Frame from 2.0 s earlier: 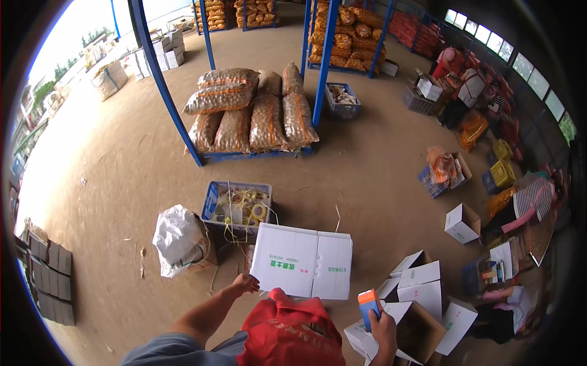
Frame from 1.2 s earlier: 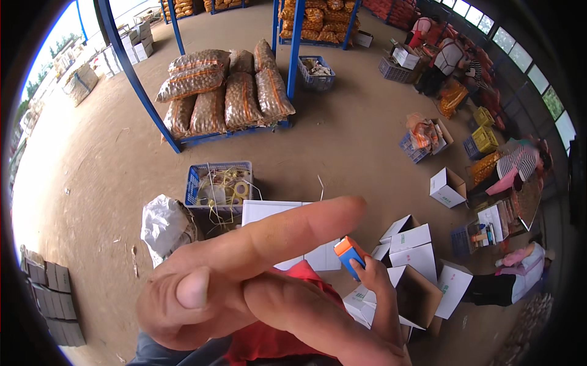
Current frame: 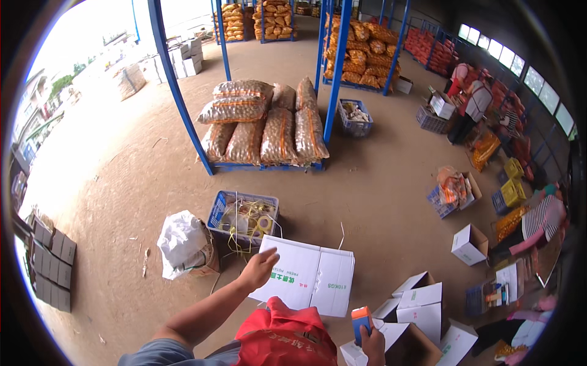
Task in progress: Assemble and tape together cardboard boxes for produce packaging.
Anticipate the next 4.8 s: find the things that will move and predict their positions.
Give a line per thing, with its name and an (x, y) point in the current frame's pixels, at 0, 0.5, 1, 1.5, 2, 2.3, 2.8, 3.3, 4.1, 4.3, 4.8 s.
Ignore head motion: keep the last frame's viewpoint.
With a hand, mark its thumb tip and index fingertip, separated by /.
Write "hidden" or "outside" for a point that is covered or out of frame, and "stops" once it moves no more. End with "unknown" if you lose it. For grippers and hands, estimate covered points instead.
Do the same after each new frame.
orange and blue tape dispenser: (362, 324) (361, 316) (355, 323) (343, 332) (310, 336) (314, 335) (334, 359) (351, 289) (332, 257) stops
white cardboard potato box: (303, 276) (303, 276) (303, 276) (303, 276) (303, 276) (303, 276) (303, 279) (299, 293) (298, 279) (296, 267) (298, 271)
left hand: (277, 255)/(276, 251) (220, 304)/(226, 312) (240, 303)/(249, 311) (232, 301)/(240, 310) (243, 295)/(239, 310) (275, 298)/(269, 303) (298, 313)/(307, 298) (292, 328)/(300, 319) (297, 314)/(307, 308) (303, 285)/(311, 277) (299, 286)/(314, 279)
right hand: (362, 327)/(365, 330) (364, 317)/(372, 321) (356, 322)/(361, 328) (345, 334)/(353, 340) (313, 343)/(322, 347) (318, 347)/(321, 351) outside (353, 308)/(354, 310) (329, 290)/(331, 289) (329, 292)/(328, 287) (336, 278)/(339, 271)

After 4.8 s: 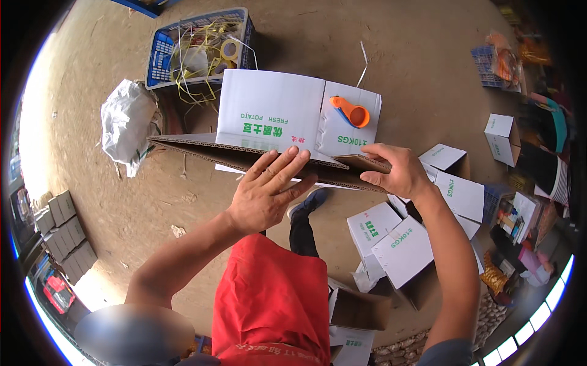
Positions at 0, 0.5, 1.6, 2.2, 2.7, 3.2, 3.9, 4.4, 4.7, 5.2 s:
white cardboard potato box: (275, 160) (271, 168) (272, 148) (276, 153) (292, 156) (283, 152) (278, 150) (294, 148) (289, 153) (277, 148)
left hand: (283, 190)/(313, 178) (261, 214)/(283, 194) (196, 205)/(198, 191) (196, 183)/(190, 148) (235, 164)/(250, 133) (238, 159)/(250, 134) (260, 163)/(282, 147) (275, 162)/(298, 152) (284, 163)/(299, 145) (244, 228)/(248, 204)
right hand: (362, 176)/(368, 151) (368, 148)/(380, 146) (396, 153)/(404, 158) (385, 149)/(397, 152) (386, 150)/(394, 151) (349, 123)/(374, 119) (312, 196)/(326, 179) (301, 106)/(311, 85) (289, 151)/(307, 123) (308, 156)/(312, 135)

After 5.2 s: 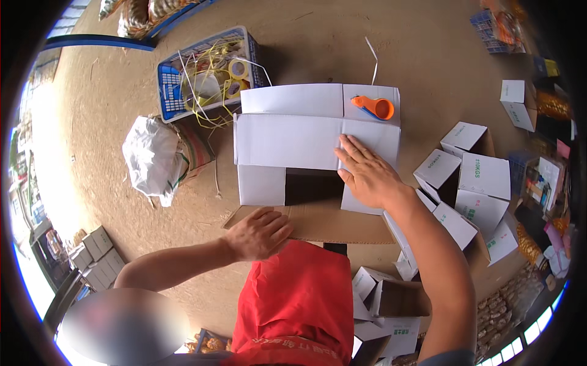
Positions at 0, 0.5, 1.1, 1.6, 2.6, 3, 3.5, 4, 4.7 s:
orange and blue tape dispenser: (373, 107) (373, 107) (373, 107) (373, 107) (372, 107) (413, 87) (319, 149) (336, 156) (308, 179)
white cardboard potato box: (314, 174) (310, 160) (309, 156) (316, 154) (320, 156) (323, 156) (323, 161) (309, 158) (281, 162)
left hand: (293, 247)/(294, 225) (294, 149)/(292, 125) (299, 145)/(297, 121) (301, 150)/(298, 129) (288, 163)/(286, 132) (282, 155)/(279, 126) (291, 153)/(280, 124) (290, 151)/(292, 125) (281, 168)/(292, 169)
right hand: (342, 171)/(341, 148) (346, 170)/(344, 145) (351, 162)/(350, 144) (390, 149)/(407, 142) (367, 119)/(378, 115) (424, 101)/(407, 98) (334, 174)/(329, 171) (353, 156)/(346, 173) (322, 187)/(316, 172)

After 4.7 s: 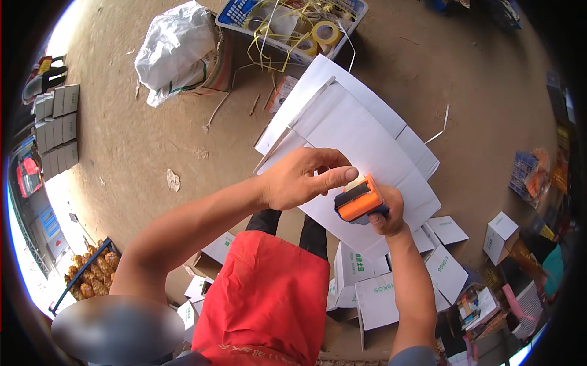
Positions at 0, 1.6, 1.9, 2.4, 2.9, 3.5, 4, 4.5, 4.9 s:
orange and blue tape dispenser: (360, 200) (384, 164) (472, 234) (427, 210) (411, 195) (416, 158) (421, 165) stops
white cardboard potato box: (349, 165) (351, 174) (351, 179) (378, 204) (361, 193) (312, 185) (308, 183) (289, 125) (333, 148)
left hand: (351, 174)/(348, 177) (293, 120)/(277, 93) (284, 120)/(279, 107) (343, 135)/(375, 70) (259, 176)/(298, 172) (233, 237)/(255, 229) (237, 235)/(255, 228) (157, 196)/(148, 177) (89, 171)/(122, 146)
right hand: (368, 218)/(359, 193) (413, 174)/(376, 192) (478, 251)/(466, 232) (435, 213)/(424, 209) (415, 201)/(407, 207) (417, 173)/(416, 172) (375, 154)/(384, 140) (408, 286)/(425, 256) (306, 335)/(304, 322)

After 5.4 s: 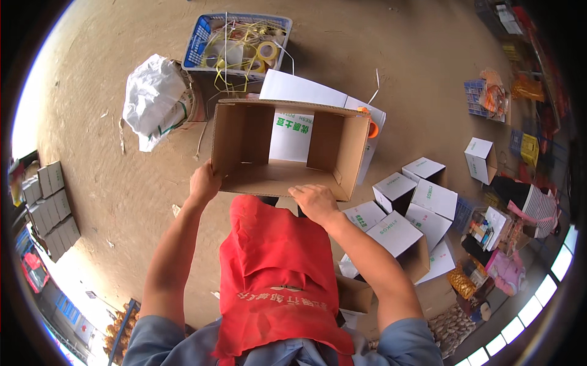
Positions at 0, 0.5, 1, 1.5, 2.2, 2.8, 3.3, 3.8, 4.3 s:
white cardboard potato box: (289, 149) (302, 151) (302, 128) (305, 140) (298, 165) (297, 169) (292, 197) (310, 152) (305, 133)
left hand: (221, 168)/(216, 162) (222, 165)/(220, 149) (227, 137)/(226, 126) (235, 154)/(234, 138) (236, 183)/(237, 172) (200, 181)/(200, 173) (280, 127)/(269, 124) (276, 93)/(270, 89) (248, 135)/(245, 120)
right hand: (298, 196)/(293, 189) (306, 209)/(302, 200) (309, 180)/(303, 172) (318, 198)/(313, 188) (328, 164)/(331, 145) (326, 212)/(313, 201) (314, 259)/(304, 248) (336, 184)/(326, 176) (349, 108)/(344, 97)

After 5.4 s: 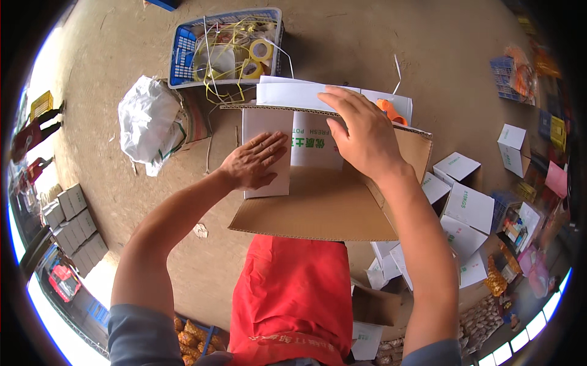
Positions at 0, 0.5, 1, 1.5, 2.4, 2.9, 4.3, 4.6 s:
orange and blue tape dispenser: (392, 113) (392, 113) (392, 113) (392, 113) (392, 113) (392, 113) (374, 166) (330, 162)
white cardboard potato box: (326, 172) (318, 171) (321, 169) (318, 165) (320, 160) (320, 160) (317, 156) (307, 156)
left hand: (274, 174)/(284, 148) (276, 167)/(285, 148) (310, 174)/(332, 162) (330, 172)/(355, 168) (283, 164)/(284, 137) (281, 145)/(280, 116) (317, 164)/(309, 131) (307, 165)/(313, 140)
right hand: (345, 119)/(338, 100) (341, 174)/(354, 155) (366, 192)/(360, 174) (368, 135)/(365, 104) (357, 173)/(351, 157) (382, 155)/(400, 150) (403, 178)/(380, 182) (353, 168)/(347, 175)

